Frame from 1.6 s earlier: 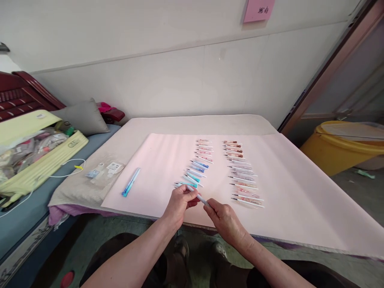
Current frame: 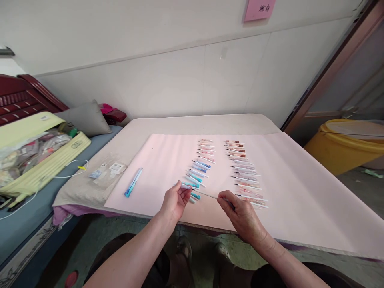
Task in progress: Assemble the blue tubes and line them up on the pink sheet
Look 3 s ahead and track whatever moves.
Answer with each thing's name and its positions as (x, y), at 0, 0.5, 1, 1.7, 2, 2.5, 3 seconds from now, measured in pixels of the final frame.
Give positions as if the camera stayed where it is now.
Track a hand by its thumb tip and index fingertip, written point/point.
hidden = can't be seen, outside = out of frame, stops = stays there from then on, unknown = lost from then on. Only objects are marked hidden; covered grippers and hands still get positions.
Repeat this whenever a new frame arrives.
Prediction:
white pen barrel: (185, 186) (184, 187) (186, 188) (199, 198) (197, 200) (214, 215) (214, 216)
blue tube with thin refill: (227, 202) (228, 204) (227, 205) (222, 209) (216, 211) (223, 214) (220, 222)
left hand: (182, 181)/(185, 183) (182, 181)/(185, 183) (184, 183)/(187, 185) (200, 193)/(199, 194) (199, 195)/(197, 194) (218, 209)/(217, 208) (218, 211)/(218, 209)
right hand: (220, 199)/(219, 203) (221, 200)/(220, 203) (219, 203)/(219, 204) (214, 204)/(215, 206) (210, 206)/(209, 211) (217, 203)/(213, 198) (212, 206)/(208, 205)

